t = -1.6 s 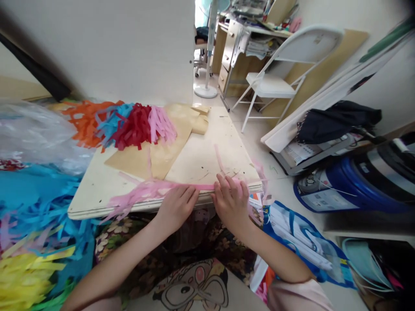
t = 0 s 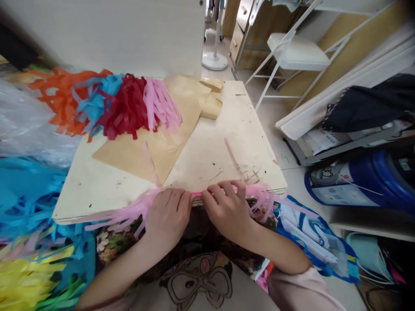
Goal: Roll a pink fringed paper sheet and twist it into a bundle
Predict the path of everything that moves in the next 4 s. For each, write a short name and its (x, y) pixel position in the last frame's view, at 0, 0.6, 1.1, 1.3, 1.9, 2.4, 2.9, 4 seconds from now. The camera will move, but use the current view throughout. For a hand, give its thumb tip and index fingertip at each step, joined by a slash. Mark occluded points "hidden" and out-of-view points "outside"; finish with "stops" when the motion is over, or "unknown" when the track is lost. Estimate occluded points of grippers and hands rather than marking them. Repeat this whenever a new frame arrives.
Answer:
pink fringed paper sheet: (197, 195) (208, 191) (211, 190) (211, 190) (205, 192) (204, 192) (214, 190) (219, 279)
left hand: (190, 197)/(188, 198) (187, 194)/(181, 198) (186, 190)/(181, 200) (183, 190)/(183, 198) (192, 218)/(202, 195) (195, 217)/(199, 204) (195, 212)/(206, 195) (203, 281)/(207, 287)
right hand: (210, 194)/(210, 198) (233, 188)/(237, 190) (234, 185)/(241, 190) (240, 185)/(241, 190) (219, 204)/(214, 186) (220, 200)/(213, 182) (236, 196)/(230, 180) (241, 259)/(248, 271)

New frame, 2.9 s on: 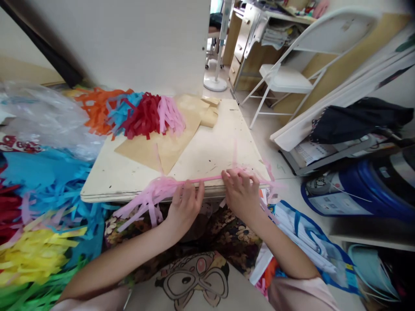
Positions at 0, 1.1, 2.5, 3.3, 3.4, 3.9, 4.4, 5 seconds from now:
pink fringed paper sheet: (209, 179) (210, 243) (204, 239) (205, 249) (205, 251) (204, 244) (216, 255) (220, 253)
left hand: (193, 194)/(202, 182) (197, 242)/(200, 249) (205, 221)/(212, 201) (210, 236)/(213, 210) (210, 236)/(213, 210) (207, 230)/(207, 215) (196, 212)/(195, 220) (195, 238)/(192, 243)
right hand: (228, 186)/(223, 173) (229, 230)/(233, 239) (212, 219)/(213, 220) (208, 226)/(211, 228) (207, 231)/(211, 231) (202, 230)/(206, 229) (206, 238)/(213, 240) (217, 244)/(214, 250)

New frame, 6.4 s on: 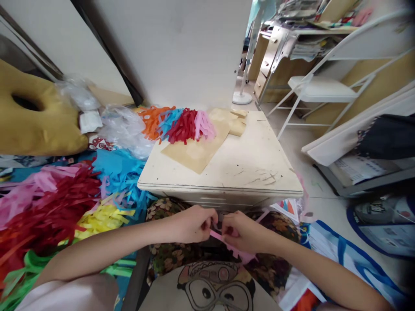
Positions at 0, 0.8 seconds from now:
pink fringed paper sheet: (230, 245) (217, 244)
left hand: (205, 230)/(217, 229) (203, 228)/(203, 232)
right hand: (226, 235)/(227, 239) (215, 237)/(211, 228)

